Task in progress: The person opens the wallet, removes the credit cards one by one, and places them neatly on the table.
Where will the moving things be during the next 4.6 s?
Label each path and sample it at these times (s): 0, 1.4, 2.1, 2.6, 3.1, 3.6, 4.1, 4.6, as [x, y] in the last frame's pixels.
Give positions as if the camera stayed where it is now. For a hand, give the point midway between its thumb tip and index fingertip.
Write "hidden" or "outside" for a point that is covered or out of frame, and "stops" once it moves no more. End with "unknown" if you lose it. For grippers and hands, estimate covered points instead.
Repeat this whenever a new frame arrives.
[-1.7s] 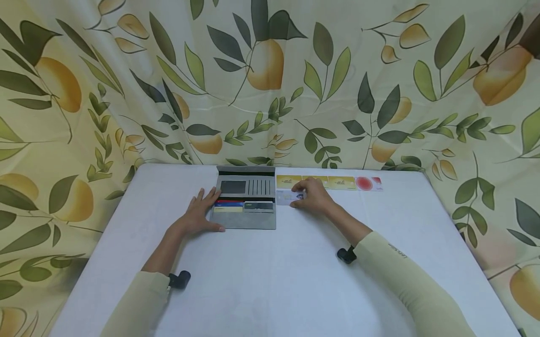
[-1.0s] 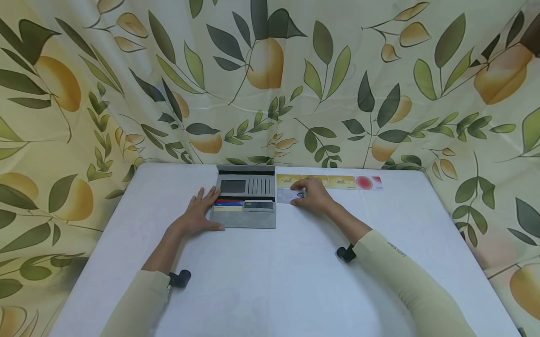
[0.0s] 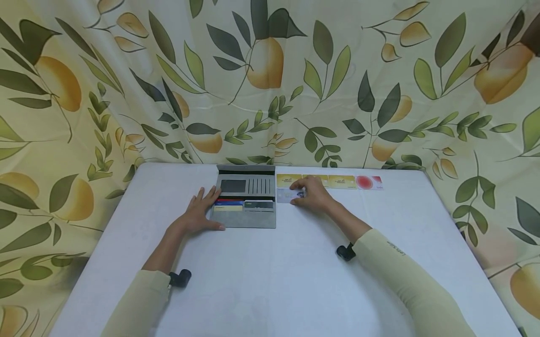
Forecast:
right hand: [300, 195] [291, 196] [276, 203] [273, 204] [272, 205] [273, 204] [272, 200] [271, 197]

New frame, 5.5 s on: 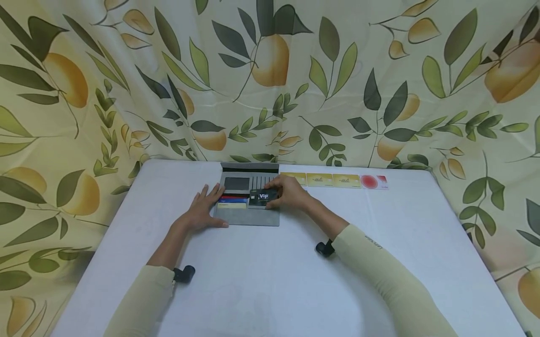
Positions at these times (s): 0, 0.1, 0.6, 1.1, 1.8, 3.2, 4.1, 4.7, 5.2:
black VIP card: [263, 197] [264, 197] [272, 195] [286, 193] [303, 193] [324, 194] stops
right hand: [275, 198] [275, 198] [284, 195] [298, 195] [315, 193] [335, 194] stops

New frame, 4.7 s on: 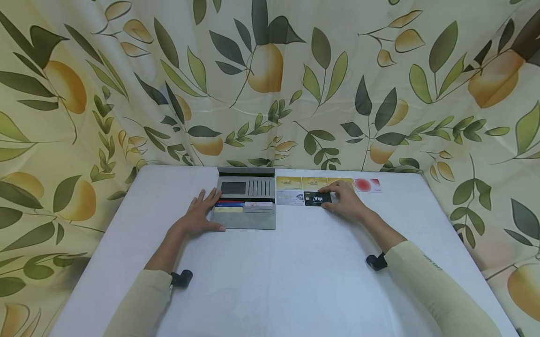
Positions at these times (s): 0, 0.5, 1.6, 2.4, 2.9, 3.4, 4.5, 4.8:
right hand: [330, 199] [330, 198] [330, 198] [316, 197] [303, 196] [290, 197] [275, 203] [275, 204]

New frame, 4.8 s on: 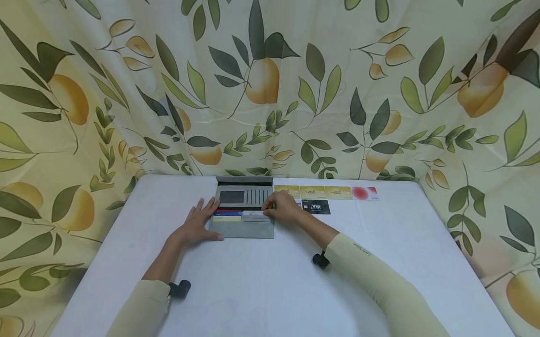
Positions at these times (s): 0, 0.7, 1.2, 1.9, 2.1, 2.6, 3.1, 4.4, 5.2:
pale pink floral card: [256, 213] [257, 211] [257, 207] [259, 204] [262, 203] [272, 204] [277, 205] [305, 205] [323, 205]
right hand: [273, 211] [274, 207] [273, 200] [273, 204] [275, 204] [285, 204] [290, 204] [318, 205] [336, 205]

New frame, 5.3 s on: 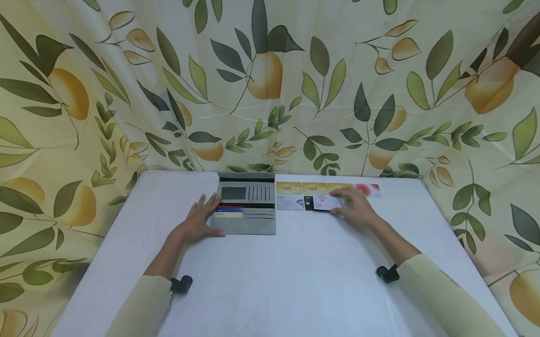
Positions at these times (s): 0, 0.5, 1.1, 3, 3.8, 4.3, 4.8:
pale pink floral card: [327, 202] [338, 202] [345, 203] stops
right hand: [340, 202] [350, 203] [359, 205] stops

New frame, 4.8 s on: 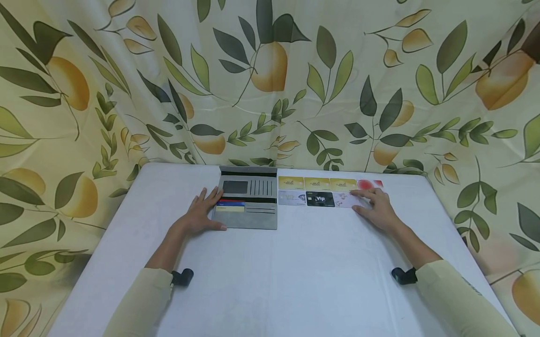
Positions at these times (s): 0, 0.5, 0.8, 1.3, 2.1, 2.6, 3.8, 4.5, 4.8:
right hand: [361, 199] [360, 194] [348, 195] [329, 198] [298, 202] [283, 203] [260, 204] [248, 207] [246, 208]

